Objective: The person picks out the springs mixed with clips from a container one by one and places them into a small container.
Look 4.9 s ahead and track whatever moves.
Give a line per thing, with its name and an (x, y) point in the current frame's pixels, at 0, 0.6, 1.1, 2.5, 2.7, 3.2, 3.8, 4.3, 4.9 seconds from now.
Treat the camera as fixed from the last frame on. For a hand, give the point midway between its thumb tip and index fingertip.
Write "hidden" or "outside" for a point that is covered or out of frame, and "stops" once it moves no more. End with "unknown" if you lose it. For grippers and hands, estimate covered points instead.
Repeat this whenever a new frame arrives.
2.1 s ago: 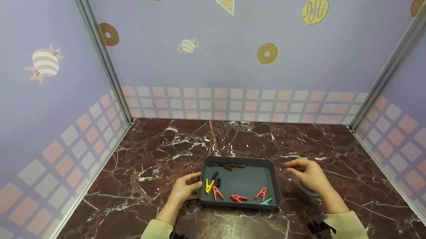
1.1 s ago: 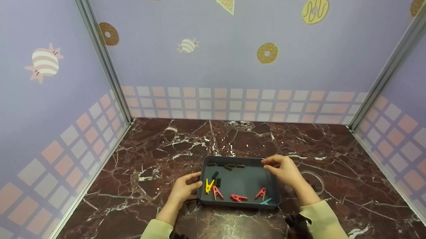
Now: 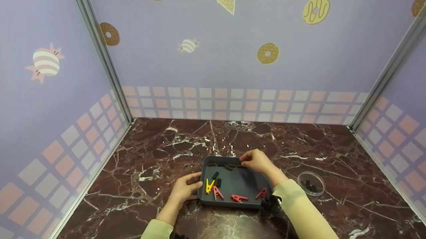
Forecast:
brown spring: (241, 166) (240, 166) (241, 170) (240, 168) (242, 168) (246, 168) (258, 168) (277, 170) (300, 177)
right hand: (239, 159) (238, 162) (239, 169) (238, 166) (240, 166) (243, 166) (255, 166) (273, 168) (296, 173)

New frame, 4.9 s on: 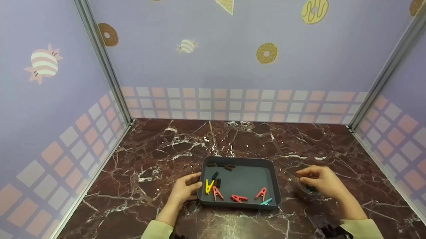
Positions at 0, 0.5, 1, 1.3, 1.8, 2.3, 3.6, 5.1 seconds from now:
right hand: (295, 173) (303, 178) (303, 178) (303, 177) (300, 170) (286, 167) (244, 157) (225, 166)

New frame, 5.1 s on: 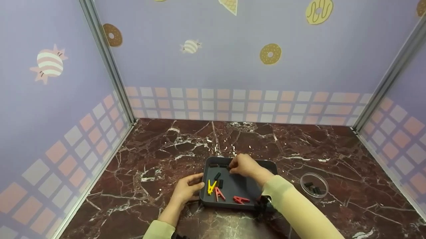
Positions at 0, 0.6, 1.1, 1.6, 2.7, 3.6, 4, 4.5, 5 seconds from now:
brown spring: (229, 169) (227, 175) (228, 174) (228, 174) (240, 171) (273, 174) (291, 176) (309, 180) (308, 183)
right hand: (227, 167) (225, 173) (226, 172) (226, 172) (238, 169) (270, 172) (288, 173) (306, 178) (306, 181)

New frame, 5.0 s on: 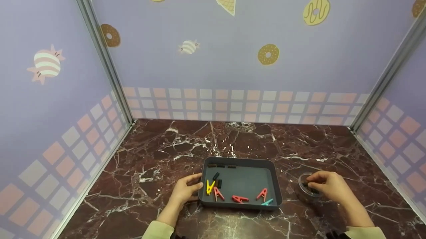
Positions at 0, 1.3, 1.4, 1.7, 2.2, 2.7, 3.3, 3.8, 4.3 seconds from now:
right hand: (305, 181) (286, 168) (283, 167) (276, 166) (262, 164) (244, 161) (224, 172) (218, 179) (220, 183)

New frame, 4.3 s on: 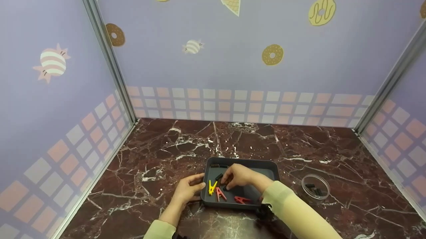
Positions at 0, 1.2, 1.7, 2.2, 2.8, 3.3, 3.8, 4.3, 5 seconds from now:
black spring: (222, 186) (226, 185) (232, 182) (240, 180) (262, 176) (284, 175) (304, 178) (310, 184) hidden
right hand: (222, 184) (225, 183) (230, 180) (237, 178) (260, 174) (281, 173) (301, 176) (308, 180) (307, 180)

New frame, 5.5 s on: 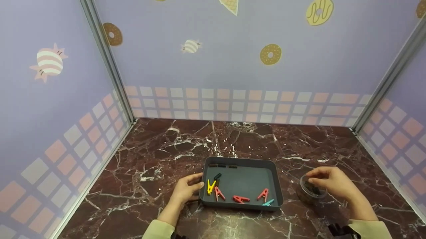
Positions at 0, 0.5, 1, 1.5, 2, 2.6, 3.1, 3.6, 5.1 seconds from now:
black spring: (218, 177) (218, 177) (218, 177) (218, 177) (218, 177) (218, 177) (218, 177) (217, 176) (226, 172)
right hand: (304, 175) (292, 169) (275, 167) (257, 165) (239, 164) (220, 166) (214, 168) (215, 173) (224, 169)

